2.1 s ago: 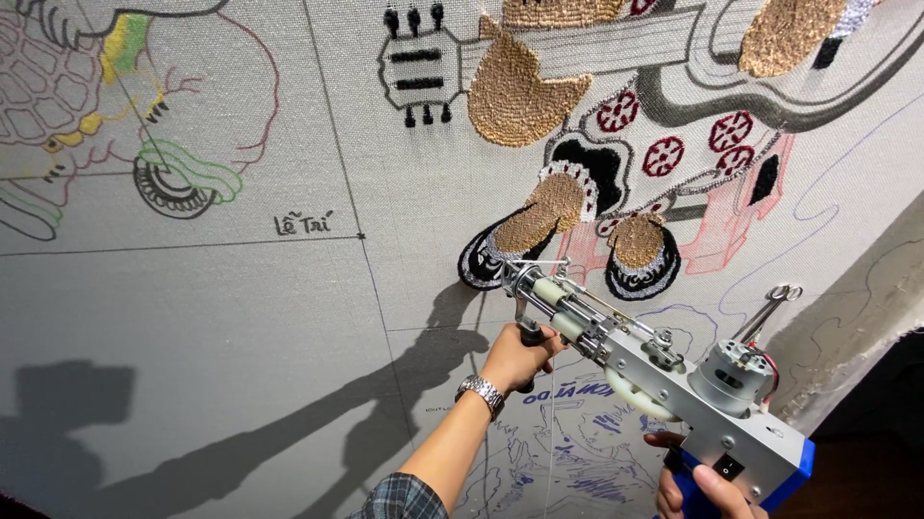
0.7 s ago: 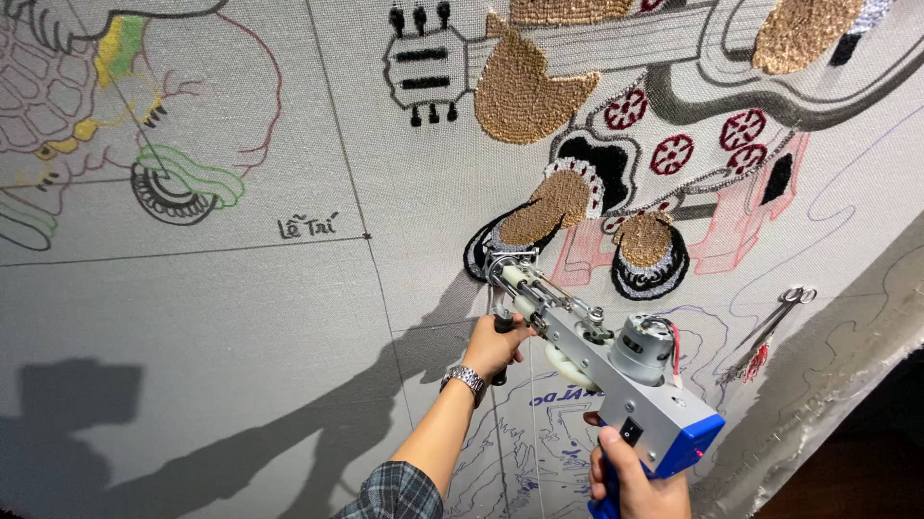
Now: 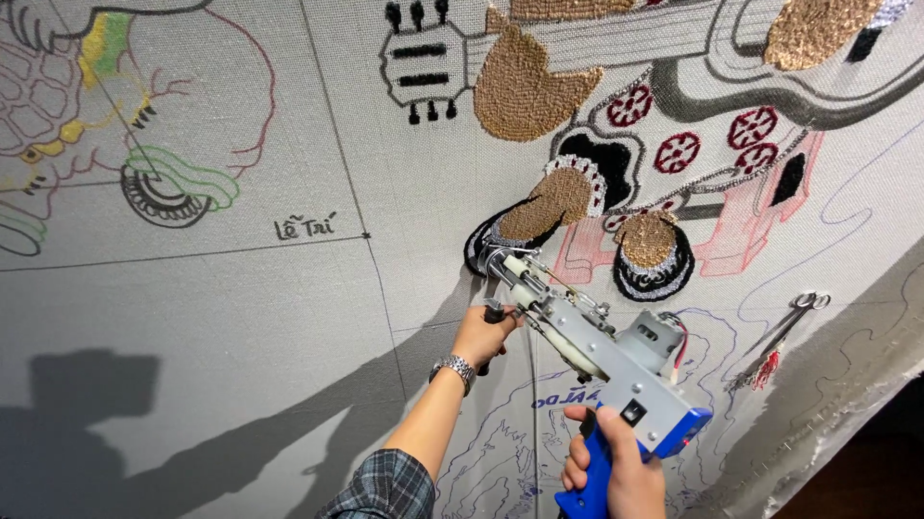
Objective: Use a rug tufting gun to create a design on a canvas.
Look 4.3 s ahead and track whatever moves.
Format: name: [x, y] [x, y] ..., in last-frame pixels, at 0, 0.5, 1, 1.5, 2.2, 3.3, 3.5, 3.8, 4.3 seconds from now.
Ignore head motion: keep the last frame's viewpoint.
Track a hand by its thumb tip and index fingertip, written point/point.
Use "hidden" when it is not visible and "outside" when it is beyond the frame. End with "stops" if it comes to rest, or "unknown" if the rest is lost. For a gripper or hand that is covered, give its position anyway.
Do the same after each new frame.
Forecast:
silver and blue tufting gun: [606, 363] [582, 376] [583, 376] [599, 384] [695, 398] stops
left hand: [522, 319]/[519, 320] [512, 312]/[511, 326] [515, 312]/[509, 322] [523, 326]/[517, 327] [579, 340]/[572, 333] [496, 272]/[485, 272] [488, 273]/[484, 274] [499, 277]/[485, 273] [490, 291]/[483, 292]
right hand: [604, 412]/[571, 414] [563, 429]/[564, 426] [569, 427]/[568, 431] [585, 439]/[572, 431] [735, 480]/[670, 450] [729, 485]/[672, 457] stops

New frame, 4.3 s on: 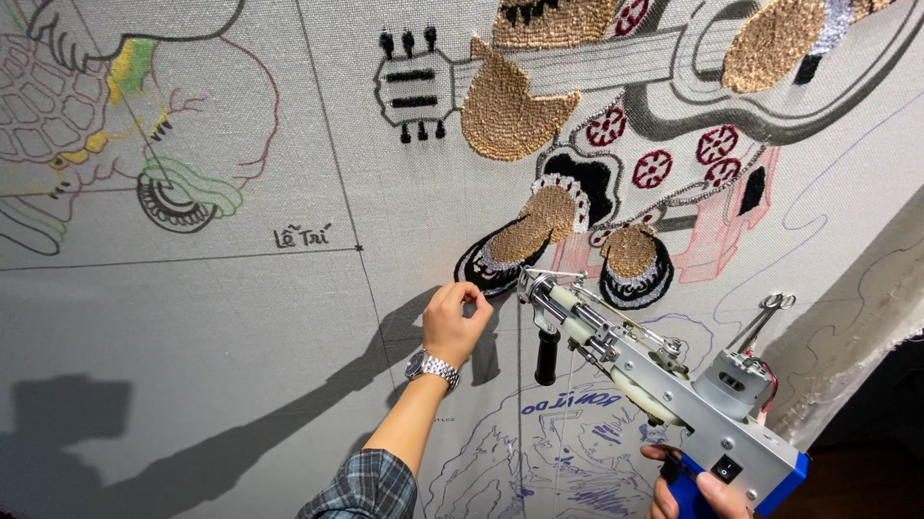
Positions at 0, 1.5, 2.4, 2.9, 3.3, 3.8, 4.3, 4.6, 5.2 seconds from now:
silver and blue tufting gun: [671, 392] [595, 443] [627, 455] [615, 439] [627, 418] [630, 381] [630, 378] [629, 378] [601, 375]
left hand: [481, 295]/[474, 295] [484, 424]/[483, 418] [510, 440]/[510, 440] [506, 414]/[505, 418] [530, 370]/[524, 371] [535, 338]/[532, 333] [534, 336]/[532, 333] [534, 337]/[532, 334] [517, 325]/[512, 330]
right hand: [702, 471]/[653, 451] [648, 513]/[626, 491] [691, 518]/[684, 493] outside/[652, 487] [641, 485]/[638, 468] [629, 439]/[634, 432] [627, 434]/[629, 428] [625, 436]/[628, 432] [583, 424]/[579, 418]

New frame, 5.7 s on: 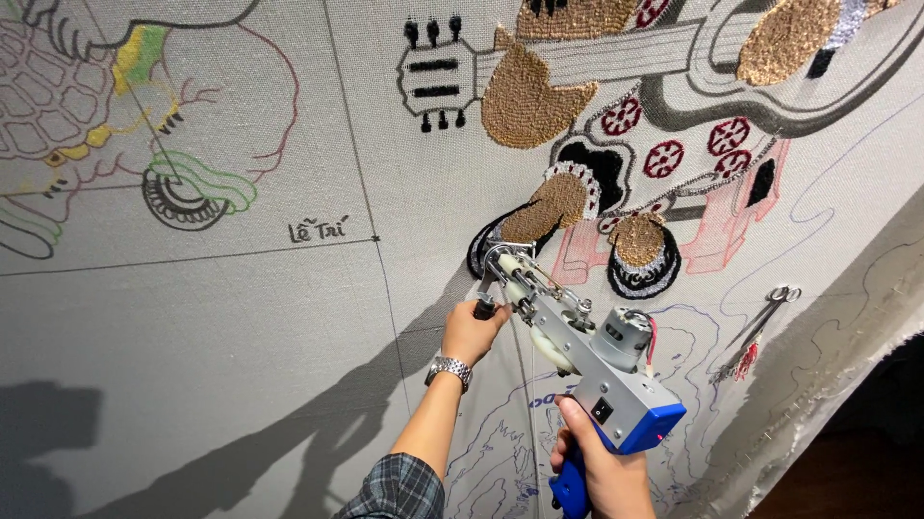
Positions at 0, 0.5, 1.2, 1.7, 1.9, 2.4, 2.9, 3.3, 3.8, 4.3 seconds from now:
silver and blue tufting gun: [586, 360] [585, 357] [589, 354] [592, 351] [594, 353] [651, 380] [681, 384] [659, 382] [654, 378] [632, 366]
left hand: [509, 309]/[499, 315] [505, 308]/[493, 320] [506, 304]/[491, 318] [505, 302]/[493, 311] [508, 304]/[494, 311] [550, 335]/[543, 332] [566, 337]/[558, 330] [555, 344]/[555, 340] [558, 346]/[556, 347] [553, 330]/[536, 336]
right hand: [565, 405]/[562, 405] [565, 401]/[552, 413] [569, 394]/[558, 411] [572, 392]/[558, 408] [574, 394]/[559, 408] [664, 445]/[623, 437] [694, 454]/[650, 442] [675, 450]/[639, 442] [668, 443]/[633, 435] [632, 422]/[610, 418]

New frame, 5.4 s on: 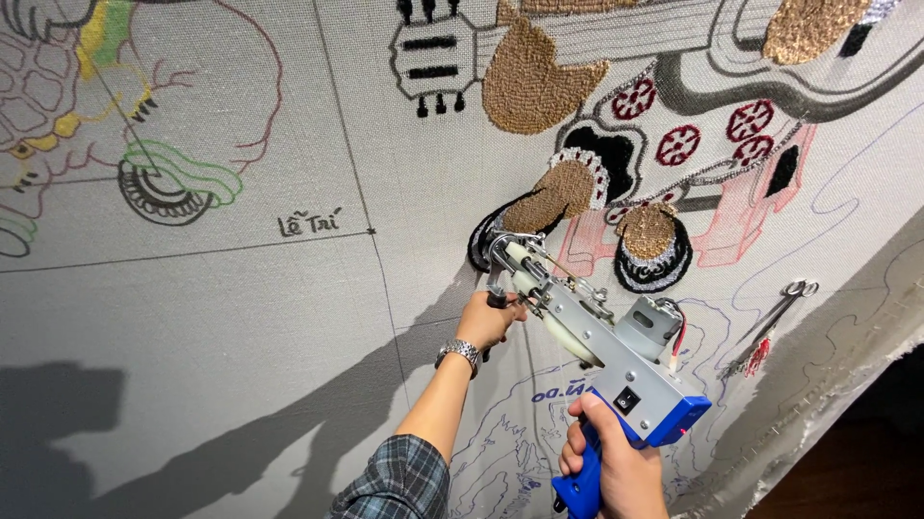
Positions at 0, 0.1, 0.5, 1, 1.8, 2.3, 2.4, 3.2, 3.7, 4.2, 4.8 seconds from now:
silver and blue tufting gun: [606, 346] [608, 348] [612, 345] [652, 355] [671, 370] [661, 365] [656, 363] [599, 355] [596, 351] [608, 349] [659, 362]
left hand: [526, 307]/[522, 306] [527, 307]/[523, 306] [527, 306]/[526, 303] [556, 318]/[546, 317] [566, 335]/[562, 329] [567, 330]/[560, 328] [568, 326]/[558, 329] [515, 306]/[509, 303] [516, 305]/[512, 299] [523, 303]/[519, 297] [561, 326]/[554, 320]
right hand: [588, 398]/[577, 410] [590, 397]/[574, 407] [594, 399]/[582, 409] [663, 423]/[624, 414] [690, 444]/[652, 432] [670, 432]/[637, 423] [664, 428]/[632, 420] [565, 407]/[564, 412] [563, 402]/[562, 406] [575, 404]/[573, 409] [661, 441]/[629, 422]

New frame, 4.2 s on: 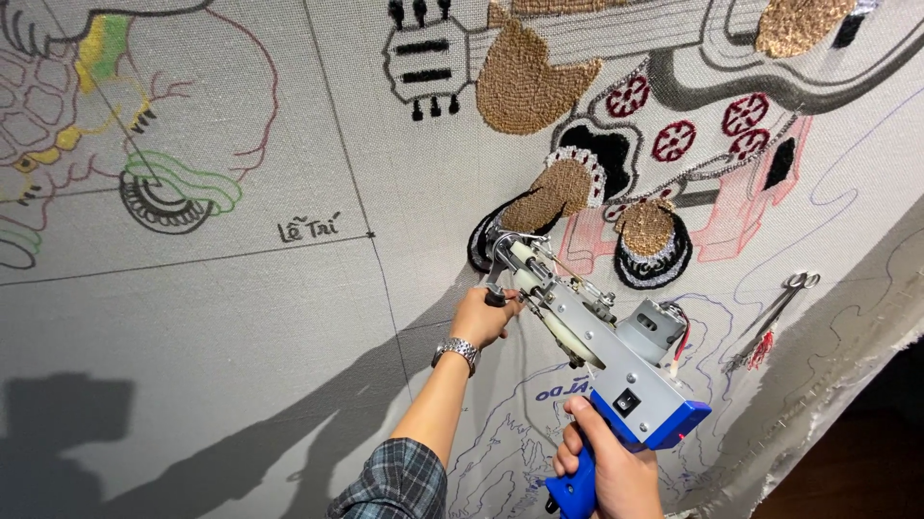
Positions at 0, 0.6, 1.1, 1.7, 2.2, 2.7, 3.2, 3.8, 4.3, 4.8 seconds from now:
silver and blue tufting gun: [606, 347] [658, 359] [720, 365] [722, 367] [725, 362] [717, 362] [710, 364] [717, 370] [714, 369] [720, 373]
left hand: [521, 303]/[517, 297] [560, 326]/[553, 320] [589, 320]/[588, 312] [495, 249]/[483, 248] [499, 261]/[493, 261] [492, 252]/[489, 256] [497, 256]/[487, 257] [495, 255]/[491, 255] [504, 273]/[492, 274] [488, 249]/[482, 257]
right hand: [573, 402]/[572, 407] [660, 437]/[629, 419] [736, 451]/[695, 420] [735, 450]/[707, 420] [740, 444]/[709, 418] [734, 447]/[697, 417] [728, 449]/[694, 421] [734, 457]/[699, 425] [735, 457]/[706, 420] [744, 461]/[721, 418]

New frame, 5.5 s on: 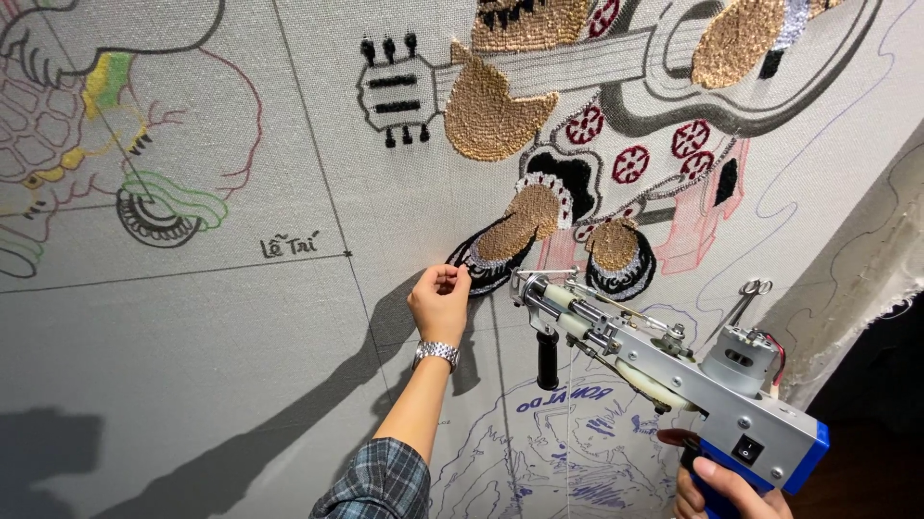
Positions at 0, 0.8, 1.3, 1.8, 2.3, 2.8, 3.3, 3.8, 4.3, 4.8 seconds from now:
silver and blue tufting gun: [681, 381] [577, 436] [567, 469] [592, 482] [597, 483] [601, 488] [661, 510] [706, 503] [689, 490] [652, 449]
left hand: [463, 268]/[459, 275] [482, 430]/[481, 423] [461, 471]/[463, 473] [477, 481]/[466, 475] [489, 483]/[478, 465] [498, 489]/[486, 476] [553, 512]/[544, 509] [581, 505]/[569, 490] [562, 496]/[563, 486] [549, 480]/[546, 472]
right hand: [701, 462]/[679, 433] [634, 512]/[611, 484] outside/[649, 476] outside/[660, 504] outside/[663, 502] outside/[673, 486] outside/[719, 495] outside outside [751, 481]/[700, 487]

